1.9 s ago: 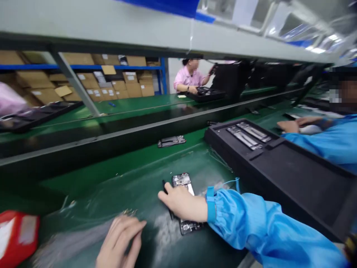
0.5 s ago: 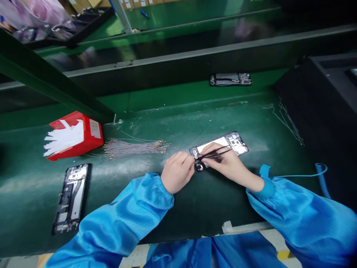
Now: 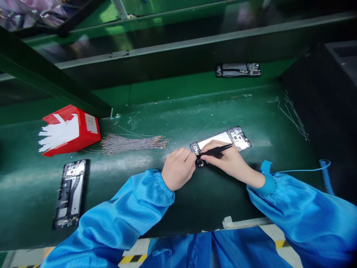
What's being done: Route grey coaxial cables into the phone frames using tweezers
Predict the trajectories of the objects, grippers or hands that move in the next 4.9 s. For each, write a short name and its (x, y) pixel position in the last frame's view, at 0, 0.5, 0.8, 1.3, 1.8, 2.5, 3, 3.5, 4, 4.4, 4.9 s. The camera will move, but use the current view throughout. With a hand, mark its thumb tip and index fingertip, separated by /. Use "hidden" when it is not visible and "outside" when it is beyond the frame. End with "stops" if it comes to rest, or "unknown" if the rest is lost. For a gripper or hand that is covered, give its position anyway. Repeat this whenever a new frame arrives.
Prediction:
phone frame with silver plate: (220, 147) (220, 147) (221, 147) (207, 151) (195, 157) stops
black tweezers: (215, 151) (215, 155) (214, 159) (260, 149) (253, 161) (251, 160) (250, 171) (231, 155) (226, 155) (221, 153) (223, 152)
left hand: (193, 158)/(191, 164) (194, 159)/(191, 165) (193, 159)/(191, 163) (202, 174)/(199, 176) (214, 169)/(209, 171) (213, 168)/(209, 171) (214, 168)/(210, 171) (210, 163)/(212, 163) (212, 170)/(218, 167) (213, 172)/(218, 168) (202, 168)/(211, 168)
right hand: (202, 156)/(202, 154) (203, 159)/(203, 159) (203, 159)/(202, 161) (244, 148)/(243, 149) (236, 164)/(235, 161) (235, 164)/(233, 162) (234, 171)/(230, 169) (225, 160)/(217, 153) (224, 161)/(214, 155) stops

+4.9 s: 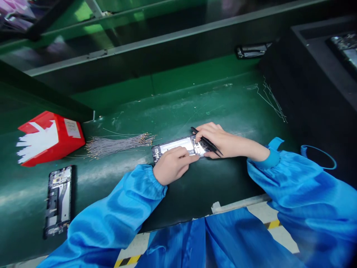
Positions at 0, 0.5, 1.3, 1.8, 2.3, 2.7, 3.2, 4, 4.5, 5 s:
phone frame with silver plate: (180, 151) (177, 150) (177, 154) (175, 154) (174, 153) (175, 154) (175, 154) (177, 153) (178, 155) (190, 73)
phone frame with black insert: (59, 201) (59, 201) (59, 201) (59, 201) (59, 201) (59, 201) (59, 201) (59, 201) (59, 201) (64, 196)
black tweezers: (207, 142) (203, 142) (198, 141) (199, 144) (199, 144) (199, 146) (200, 147) (196, 149) (205, 152) (205, 72)
left hand: (188, 160)/(198, 159) (189, 161)/(198, 160) (190, 163)/(196, 164) (188, 161)/(194, 164) (188, 163)/(195, 165) (189, 163)/(195, 166) (187, 161)/(193, 163) (188, 163)/(193, 166) (114, 167)/(109, 157) (73, 205)/(53, 200)
right hand: (207, 152)/(198, 144) (207, 151)/(197, 143) (200, 155)/(192, 142) (197, 157)/(192, 145) (197, 157)/(192, 146) (200, 154)/(191, 146) (196, 157)/(192, 147) (198, 152)/(190, 147) (204, 165)/(199, 151) (197, 73)/(204, 66)

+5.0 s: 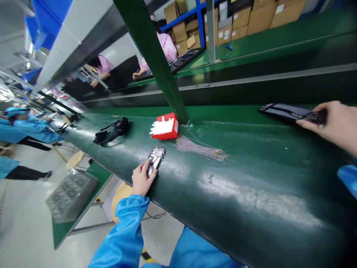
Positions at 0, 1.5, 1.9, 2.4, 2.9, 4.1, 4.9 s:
phone frame with silver plate: (291, 114) (329, 108) stops
phone frame with black insert: (155, 162) (281, 196) (281, 196) (287, 198) (285, 199) (282, 193) (282, 194)
black tweezers: (313, 117) outside (347, 241) outside outside (279, 182) (270, 183)
left hand: (154, 170)/(148, 160) (235, 173)/(239, 167) (251, 201)/(259, 175) (250, 203)/(255, 172) (213, 151)/(214, 150) (242, 174)/(242, 176) (242, 179)/(237, 182)
right hand: (301, 116)/(313, 110) (334, 238)/(328, 229) (326, 227)/(322, 226) unknown

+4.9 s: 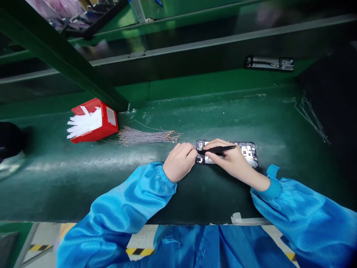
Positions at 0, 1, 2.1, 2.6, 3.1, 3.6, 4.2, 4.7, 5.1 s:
phone frame with black insert: (226, 154) (227, 154) (226, 154) (213, 153) stops
black tweezers: (218, 150) (218, 150) (289, 141) (276, 166) (274, 165) (275, 166) (272, 167) (246, 156) (247, 155)
left hand: (196, 154)/(194, 157) (197, 154)/(193, 160) (207, 167)/(205, 169) (229, 169)/(226, 170) (230, 167)/(229, 168) (229, 169)/(228, 169) (229, 165)/(229, 165) (228, 162)/(234, 161) (226, 171)/(236, 170)
right hand: (207, 152)/(203, 151) (207, 153)/(204, 152) (268, 144)/(268, 146) (257, 167)/(257, 164) (256, 167)/(256, 165) (256, 169)/(256, 166) (256, 167)/(252, 164) (242, 165)/(236, 156) (242, 164)/(236, 155)

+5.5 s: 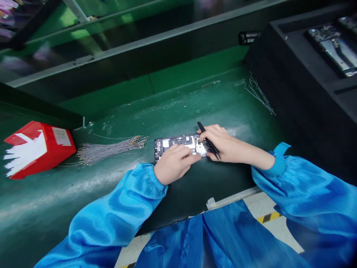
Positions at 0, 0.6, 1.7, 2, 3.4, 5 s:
phone frame with black insert: (182, 148) (179, 147) (175, 150) (175, 151) (172, 153) hidden
black tweezers: (209, 141) (206, 138) (201, 135) (197, 140) (193, 141) hidden
left hand: (193, 160)/(200, 158) (190, 158)/(199, 159) (187, 160)/(196, 162) (187, 160)/(195, 163) (187, 160)/(192, 164) unknown
right hand: (210, 151)/(201, 143) (207, 152)/(200, 142) (200, 154)/(196, 138) (200, 154)/(193, 142) (198, 153)/(189, 143) unknown

